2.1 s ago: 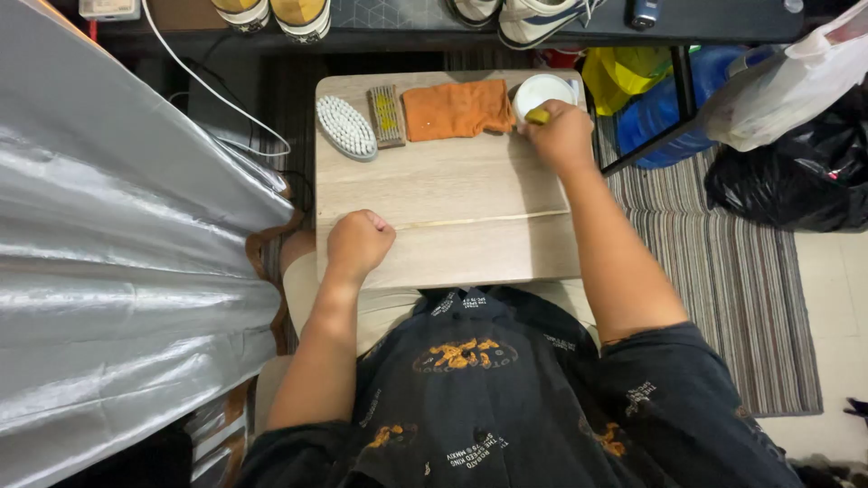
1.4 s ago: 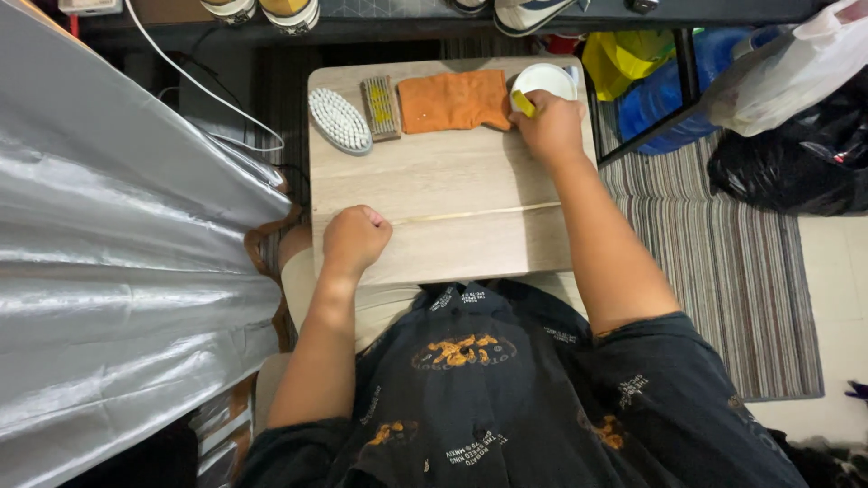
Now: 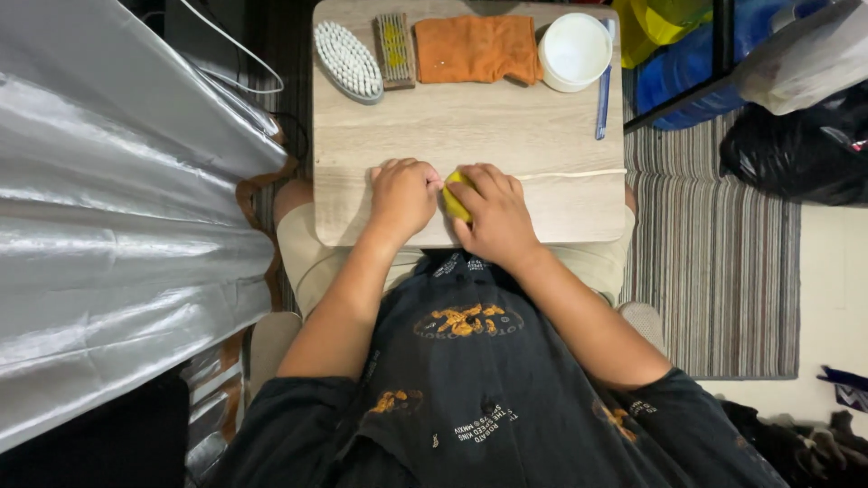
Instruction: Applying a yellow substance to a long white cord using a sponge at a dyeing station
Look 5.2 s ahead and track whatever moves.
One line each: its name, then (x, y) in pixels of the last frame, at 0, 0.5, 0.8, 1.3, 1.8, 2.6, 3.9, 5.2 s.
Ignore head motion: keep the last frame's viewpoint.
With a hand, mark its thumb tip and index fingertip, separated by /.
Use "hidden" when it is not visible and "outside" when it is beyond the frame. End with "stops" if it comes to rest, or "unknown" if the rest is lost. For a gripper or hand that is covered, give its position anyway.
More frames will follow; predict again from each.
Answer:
yellow sponge: (454, 195) (475, 184) (460, 183) (471, 184) (470, 177) (471, 176) (445, 180) (479, 172)
right hand: (455, 216)/(448, 187) (482, 193)/(475, 179) (469, 191)/(456, 178) (478, 189)/(470, 175) (472, 188)/(460, 178) (478, 190)/(474, 178) (447, 188)/(450, 183) (485, 183)/(487, 176)

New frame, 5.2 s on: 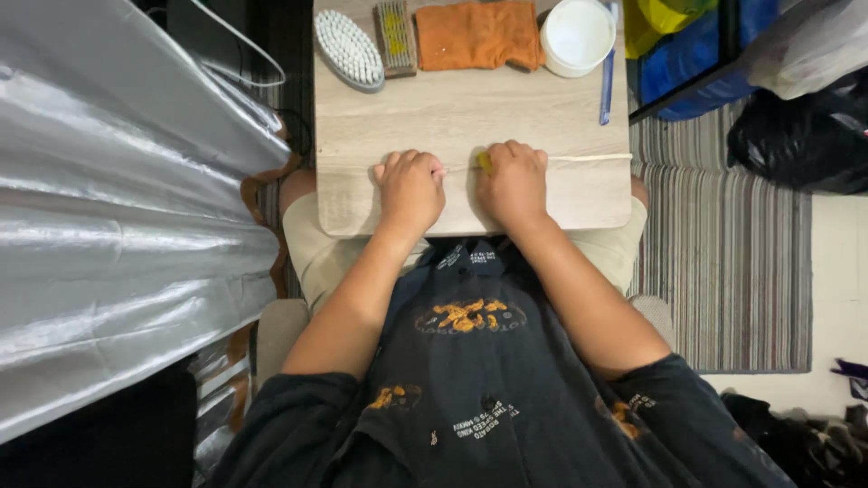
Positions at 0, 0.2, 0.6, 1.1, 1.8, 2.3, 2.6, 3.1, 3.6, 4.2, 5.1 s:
yellow sponge: (483, 161) (452, 171) (468, 166) (466, 162) (462, 168) (466, 168) (452, 171) (455, 166) (465, 161) (449, 162) (488, 158)
long white cord: (555, 159) (535, 162) (541, 159) (539, 158) (536, 160) (534, 160) (533, 161) (534, 158) (537, 160) (530, 159) (553, 156)
right hand: (489, 172)/(491, 165) (456, 179)/(456, 169) (469, 179)/(466, 169) (468, 167)/(460, 158) (468, 172)/(459, 172) (466, 173)/(460, 170) (448, 178)/(441, 170) (456, 170)/(450, 164) (463, 167)/(460, 161) (450, 167)/(446, 164) (486, 167)/(487, 154)

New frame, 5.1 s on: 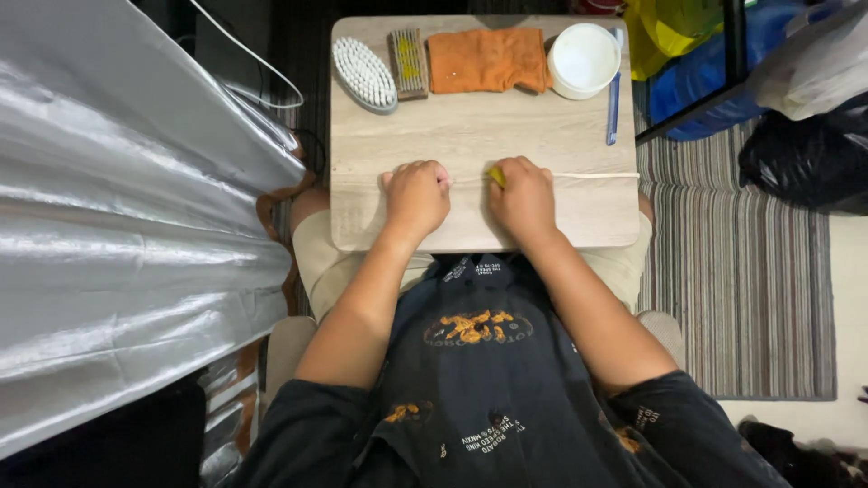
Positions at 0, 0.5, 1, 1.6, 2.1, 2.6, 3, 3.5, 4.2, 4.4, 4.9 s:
yellow sponge: (496, 176) (511, 179) (474, 181) (502, 177) (508, 177) (500, 181) (484, 184) (530, 177) (541, 173) (494, 176) (534, 179)
long white cord: (560, 175) (572, 178) (549, 177) (568, 177) (573, 176) (567, 176) (556, 175) (512, 180) (519, 179) (565, 174) (517, 181)
right hand: (495, 185)/(496, 172) (507, 187)/(508, 173) (470, 192)/(469, 174) (500, 187)/(500, 175) (505, 188)/(508, 175) (494, 191)/(498, 177) (481, 194)/(480, 180) (528, 185)/(532, 175) (538, 185)/(543, 171) (491, 183)/(493, 177) (532, 189)/(537, 180)

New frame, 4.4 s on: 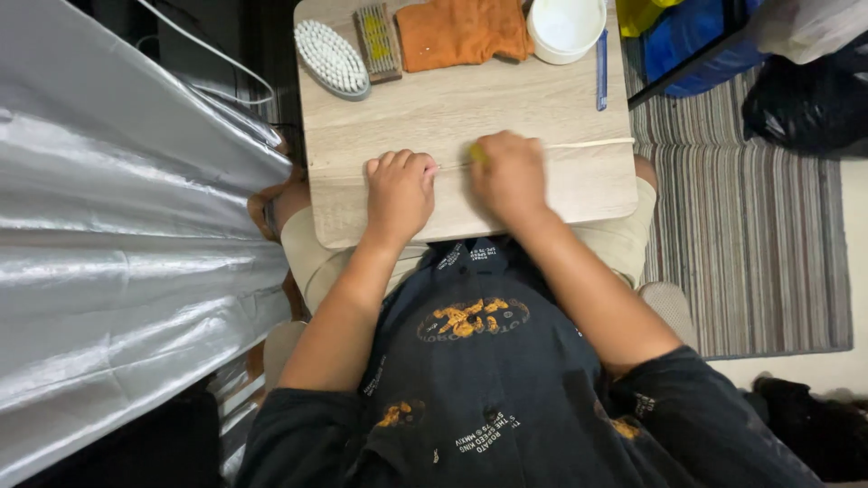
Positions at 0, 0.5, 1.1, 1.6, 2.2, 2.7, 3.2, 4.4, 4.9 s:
yellow sponge: (479, 155) (521, 154) (495, 158) (598, 22) (541, 20) (540, 32) (544, 25) (459, 171) (473, 157)
long white cord: (552, 146) (503, 158) (566, 146) (530, 153) (517, 156) (519, 155) (517, 157) (535, 150) (532, 149)
right hand: (476, 163)/(478, 156) (520, 165)/(524, 155) (494, 168)/(495, 157) (603, 32)/(601, 10) (529, 22)/(546, 26) (517, 47)/(538, 30) (505, 47)/(549, 30) (465, 182)/(455, 167) (471, 170)/(470, 167)

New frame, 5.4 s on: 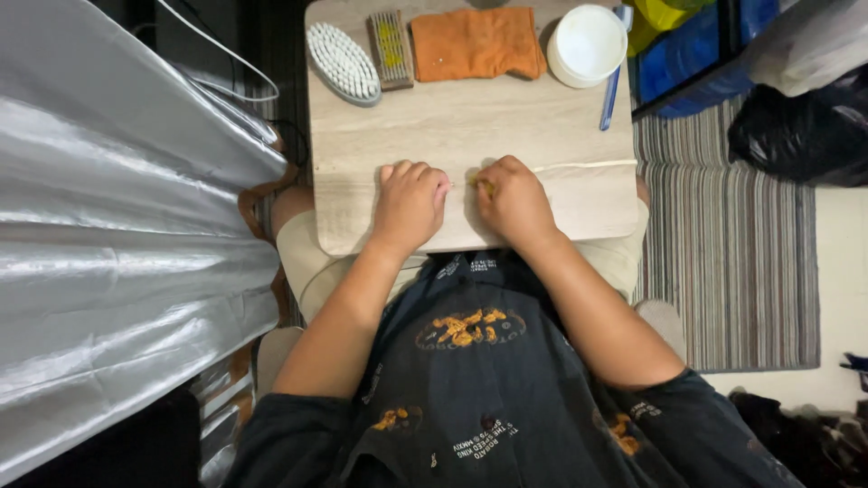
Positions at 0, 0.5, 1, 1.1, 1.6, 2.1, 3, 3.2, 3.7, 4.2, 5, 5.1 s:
yellow sponge: (480, 182) (472, 182) (463, 184) (472, 181) (477, 179) (477, 181) (472, 181) (478, 181) (500, 177) (523, 173) stops
long white cord: (542, 168) (543, 170) (541, 170) (541, 168) (541, 169) (540, 168) (543, 167) (544, 169) (540, 169) (501, 173) stops
right hand: (480, 187)/(477, 179) (466, 182)/(461, 177) (457, 184)/(454, 181) (466, 181)/(463, 177) (475, 177)/(474, 175) (475, 179)/(474, 177) (466, 178)/(465, 175) (474, 181)/(475, 179) (453, 183)/(455, 181) (519, 171)/(522, 169) (519, 174)/(524, 174) (514, 171)/(517, 171)

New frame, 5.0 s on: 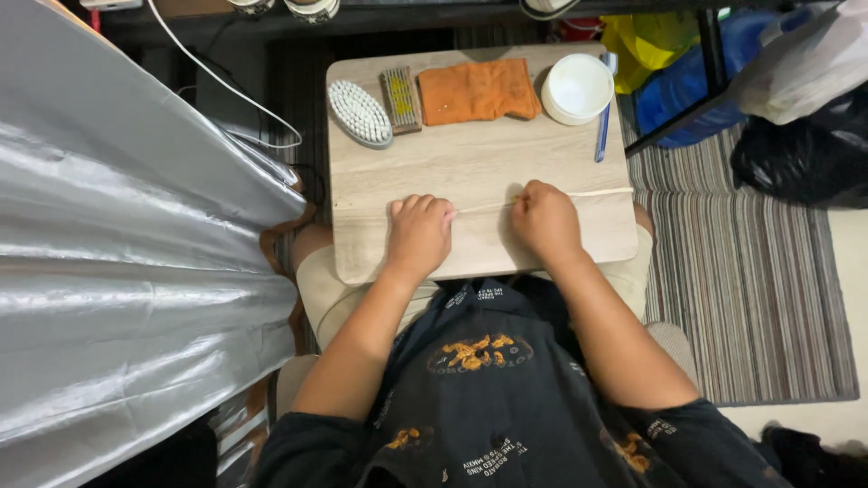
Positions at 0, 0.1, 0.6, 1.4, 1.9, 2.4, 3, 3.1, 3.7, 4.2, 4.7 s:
yellow sponge: (523, 203) (522, 198) (487, 211) hidden hidden hidden hidden hidden hidden hidden hidden
long white cord: (503, 205) (500, 205) (543, 197) (558, 196) (540, 197) (564, 193) (502, 202) (552, 195) (510, 200) (546, 196) (544, 196)
right hand: (522, 203)/(527, 203) (517, 201)/(520, 200) (484, 207)/(486, 207) (499, 208)/(503, 206) (462, 217)/(467, 216) (504, 202)/(508, 202) (518, 201)/(518, 197) (491, 204)/(490, 199) (525, 198)/(529, 197) (486, 209)/(488, 210) (473, 212)/(474, 211)

